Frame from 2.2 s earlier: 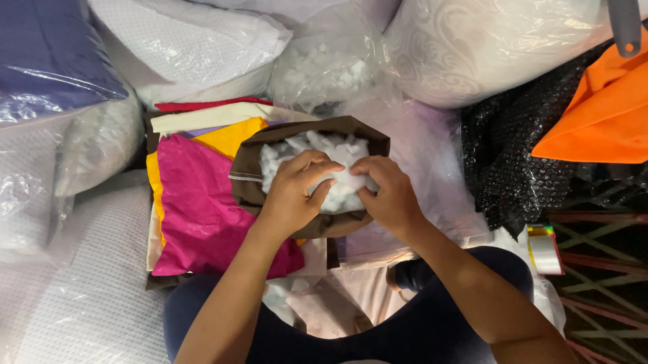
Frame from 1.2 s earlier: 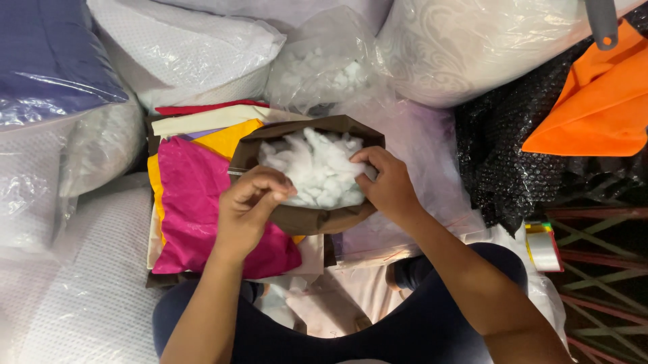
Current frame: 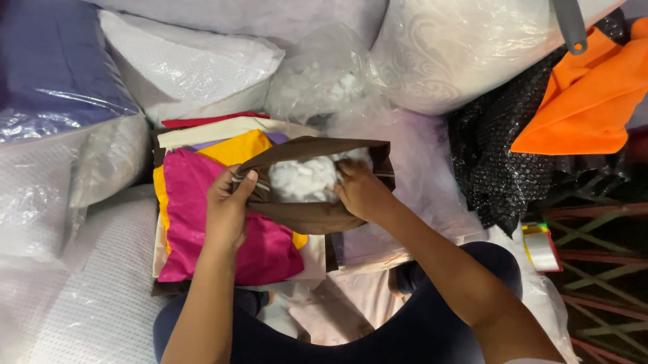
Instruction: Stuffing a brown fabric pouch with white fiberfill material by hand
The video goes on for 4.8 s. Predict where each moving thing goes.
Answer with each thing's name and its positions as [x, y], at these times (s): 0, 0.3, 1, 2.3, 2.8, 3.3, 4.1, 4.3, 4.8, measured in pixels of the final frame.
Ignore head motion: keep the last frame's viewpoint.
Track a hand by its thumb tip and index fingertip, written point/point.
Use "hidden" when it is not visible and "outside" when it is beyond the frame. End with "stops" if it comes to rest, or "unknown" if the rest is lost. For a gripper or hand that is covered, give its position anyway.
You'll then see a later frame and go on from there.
brown fabric pouch: [314, 185] [308, 180] [316, 169] [309, 183] [313, 193] [308, 195] [303, 195] [304, 188] [306, 187]
small white fiberfill tuft: hidden hidden hidden hidden hidden hidden [350, 97] [367, 100] hidden
left hand: [252, 174]/[255, 169] [241, 170]/[246, 171] [233, 167]/[235, 173] [232, 164]/[237, 169] [246, 175]/[242, 184] [244, 176]/[243, 186] [242, 179]/[244, 186] [238, 166]/[244, 177] [236, 158]/[241, 167]
right hand: [330, 181]/[332, 169] [361, 162]/[362, 141] [401, 160]/[398, 161] [377, 174]/[390, 164] [396, 183]/[397, 180] [353, 120]/[351, 108] [346, 108]/[344, 105] [365, 101]/[371, 99] [361, 173]/[364, 145]

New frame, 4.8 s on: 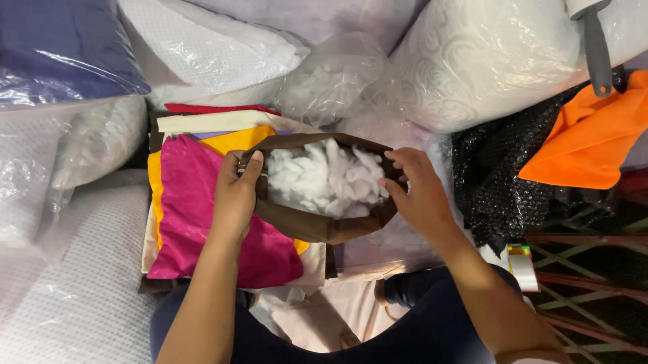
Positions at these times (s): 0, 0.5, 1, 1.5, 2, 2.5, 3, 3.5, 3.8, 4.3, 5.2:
left hand: [256, 149]/[258, 159] [242, 149]/[246, 155] [241, 149]/[245, 155] [253, 155]/[257, 167] [254, 156]/[255, 166] [260, 158]/[254, 164] [252, 156]/[255, 167] [266, 165]/[267, 165] [272, 165]/[267, 163] [268, 168]/[266, 158] [265, 159]/[267, 158]
right hand: [380, 180]/[388, 151] [345, 227]/[342, 216] [386, 189]/[389, 183] [410, 172]/[403, 171] [399, 180]/[402, 172] [400, 178]/[400, 180] [348, 214]/[344, 198] [284, 220]/[281, 193] [322, 210]/[305, 185] [345, 101]/[334, 93] [343, 97]/[341, 93]

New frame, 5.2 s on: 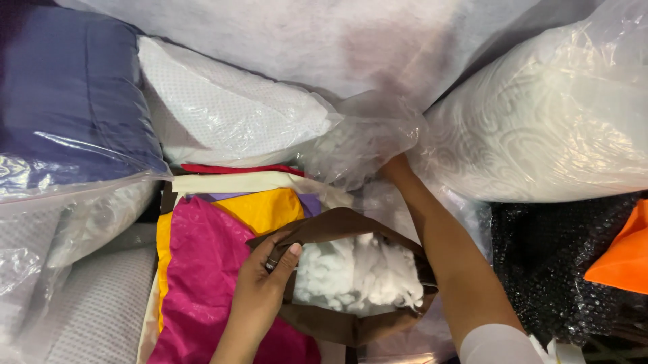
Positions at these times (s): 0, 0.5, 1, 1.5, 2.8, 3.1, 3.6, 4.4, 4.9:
brown fabric pouch: [351, 276] [353, 274] [360, 276] [359, 281] [364, 285] [363, 287] [351, 268] [365, 282] [352, 283]
long white fiberfill strand: hidden hidden [424, 161] [442, 255] hidden hidden hidden hidden hidden
white fiberfill clump: hidden hidden hidden hidden hidden hidden hidden [432, 162] [385, 264]
left hand: [298, 250]/[298, 239] [296, 249]/[296, 234] [298, 241]/[302, 231] [299, 239]/[302, 229] [302, 256]/[300, 238] [307, 260]/[305, 242] [303, 251]/[304, 229] [303, 251]/[302, 234] [294, 250]/[289, 232]
right hand: [378, 146]/[375, 141] [398, 140]/[397, 141] [433, 166]/[439, 155] [461, 257]/[473, 249] [365, 293]/[355, 271] [404, 172]/[394, 169] [360, 136]/[356, 137] [448, 163]/[451, 153] [401, 278]/[402, 255]

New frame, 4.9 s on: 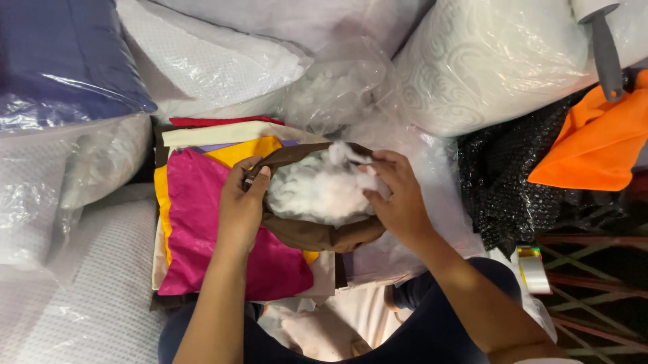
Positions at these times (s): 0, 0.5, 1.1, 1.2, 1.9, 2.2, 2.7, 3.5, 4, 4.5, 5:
brown fabric pouch: [322, 196] [318, 198] [323, 190] [324, 187] [330, 188] [332, 187] [331, 183] [340, 195] [329, 197] stops
left hand: [267, 167]/[263, 159] [262, 172]/[250, 160] [350, 216]/[349, 192] [356, 215]/[352, 193] [368, 211]/[358, 179] [356, 208]/[353, 185] [368, 196]/[374, 178] [267, 195]/[265, 186] [255, 179]/[249, 177] [241, 178]/[243, 179] [223, 180]/[222, 182]
right hand: [365, 189]/[362, 165] [359, 198]/[356, 166] [405, 185]/[401, 185] [407, 184]/[402, 186] [388, 197]/[388, 186] [388, 196]/[385, 187] [397, 187]/[400, 172] [308, 217]/[290, 198] [315, 208]/[302, 190] [384, 197]/[398, 188] [412, 184]/[416, 168]

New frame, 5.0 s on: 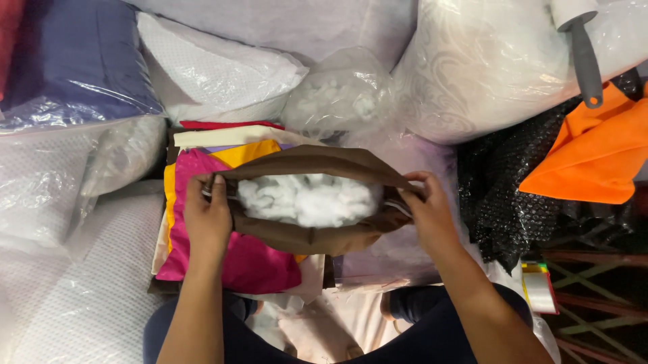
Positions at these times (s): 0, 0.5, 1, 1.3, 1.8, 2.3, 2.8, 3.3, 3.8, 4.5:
brown fabric pouch: [312, 199] [321, 199] [312, 195] [320, 189] [315, 198] [319, 198] [319, 198] [319, 199] [322, 201] [315, 202]
left hand: [219, 177]/[219, 179] [239, 181]/[236, 188] [227, 181]/[214, 185] [295, 216]/[298, 196] [288, 238]/[299, 199] [290, 229]/[292, 205] [280, 196]/[247, 174] [257, 198]/[243, 182] [263, 191]/[257, 178] [251, 191]/[249, 179]
right hand: [398, 189]/[404, 175] [391, 195]/[392, 183] [389, 192]/[389, 182] [353, 209]/[350, 188] [327, 249]/[320, 209] [340, 235]/[341, 203] [392, 189]/[392, 185] [335, 224]/[331, 204] [287, 217]/[277, 203] [364, 133]/[355, 127]

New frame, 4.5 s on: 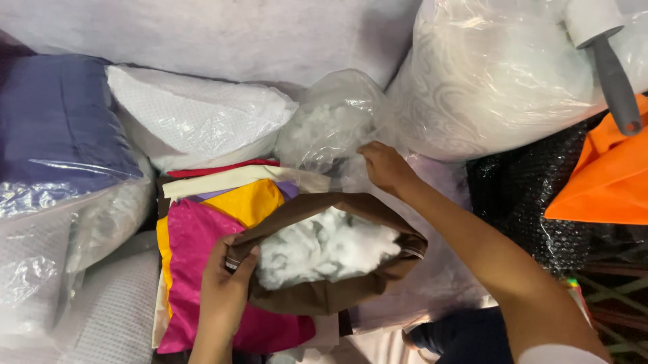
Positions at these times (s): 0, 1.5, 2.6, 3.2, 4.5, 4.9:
brown fabric pouch: [326, 253] [322, 248] [329, 244] [332, 250] [315, 245] [328, 245]
left hand: [255, 253]/[251, 237] [260, 260]/[251, 240] [265, 232]/[264, 227] [260, 234]/[269, 229] [270, 242]/[268, 224] [283, 255]/[248, 228]
right hand: [368, 158]/[358, 152] [304, 165]/[297, 149] [385, 134]/[401, 120] [335, 243]/[314, 225] [308, 147]/[314, 145] [351, 146]/[350, 147]

